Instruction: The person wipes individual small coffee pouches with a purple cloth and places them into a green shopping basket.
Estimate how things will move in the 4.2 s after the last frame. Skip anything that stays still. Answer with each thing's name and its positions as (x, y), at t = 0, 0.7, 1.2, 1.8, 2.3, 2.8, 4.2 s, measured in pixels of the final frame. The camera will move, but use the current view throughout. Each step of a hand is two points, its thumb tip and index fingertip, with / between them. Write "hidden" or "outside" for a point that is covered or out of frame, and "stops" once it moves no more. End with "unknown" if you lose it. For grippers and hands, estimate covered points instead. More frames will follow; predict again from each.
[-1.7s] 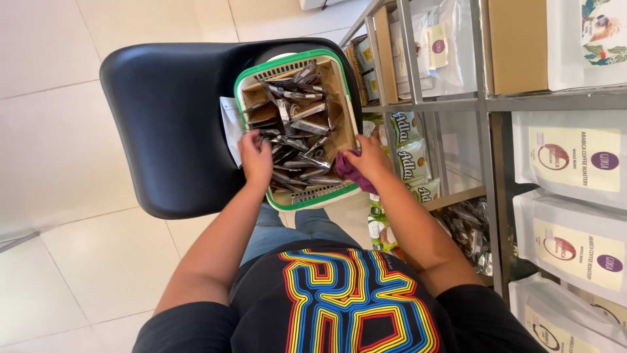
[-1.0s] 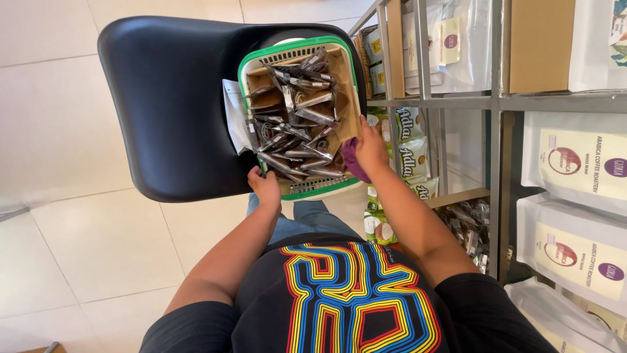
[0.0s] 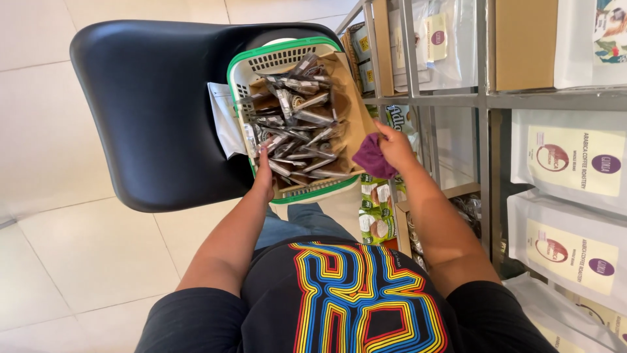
purple cloth: (371, 157) (356, 209) (396, 250) (436, 192) (433, 179) (420, 174) (398, 291)
cardboard tray of small coffee pouches: (308, 123) (338, 128) (442, 179) (470, 134) (465, 131) (461, 123) (445, 137)
left hand: (264, 152)/(267, 154) (273, 140)/(267, 128) (393, 161)/(393, 122) (489, 99)/(482, 76) (462, 109)/(464, 79) (456, 113)/(451, 87) (416, 237)/(414, 218)
right hand: (378, 139)/(374, 120) (374, 195)/(383, 182) (418, 248)/(434, 233) (457, 194)/(474, 186) (460, 181)/(469, 180) (452, 171)/(448, 173) (420, 292)/(424, 283)

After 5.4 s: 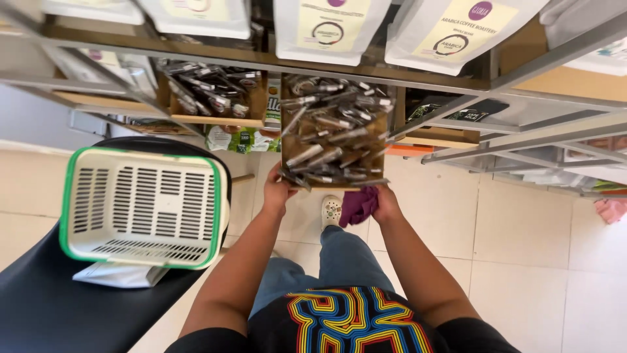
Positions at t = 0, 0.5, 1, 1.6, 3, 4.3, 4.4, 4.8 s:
purple cloth: (358, 205) (301, 257) (223, 242) (224, 224) (180, 252) outside outside (215, 294)
cardboard tray of small coffee pouches: (335, 132) (229, 179) (119, 240) (128, 249) (60, 296) stops
small silver coffee pouch: hidden hidden hidden hidden (84, 331) (73, 351) (99, 319) (169, 282)
left hand: (290, 184)/(284, 161) (206, 272)/(190, 248) (160, 307)/(141, 298) (187, 294)/(165, 296) (95, 341)/(90, 343) outside/(90, 347) (131, 349)/(121, 325) (188, 292)/(181, 276)
right hand: (373, 179)/(365, 177) (305, 219)/(296, 216) (204, 219)/(199, 213) (201, 209)/(196, 199) (145, 242)/(151, 235) outside outside (204, 273)/(183, 269)

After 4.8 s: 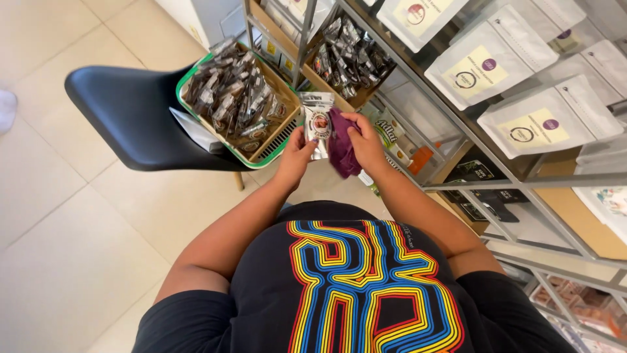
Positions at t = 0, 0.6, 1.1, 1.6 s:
purple cloth: (342, 145) (313, 136) (303, 111) (332, 110)
small silver coffee pouch: (317, 125) (233, 115) hidden hidden
left hand: (316, 140)/(315, 131) (238, 134)/(232, 125) (230, 130)/(223, 123) (224, 138)/(227, 143)
right hand: (346, 129)/(340, 118) (303, 118)/(302, 117) (301, 99)/(302, 90) (302, 99)/(301, 93)

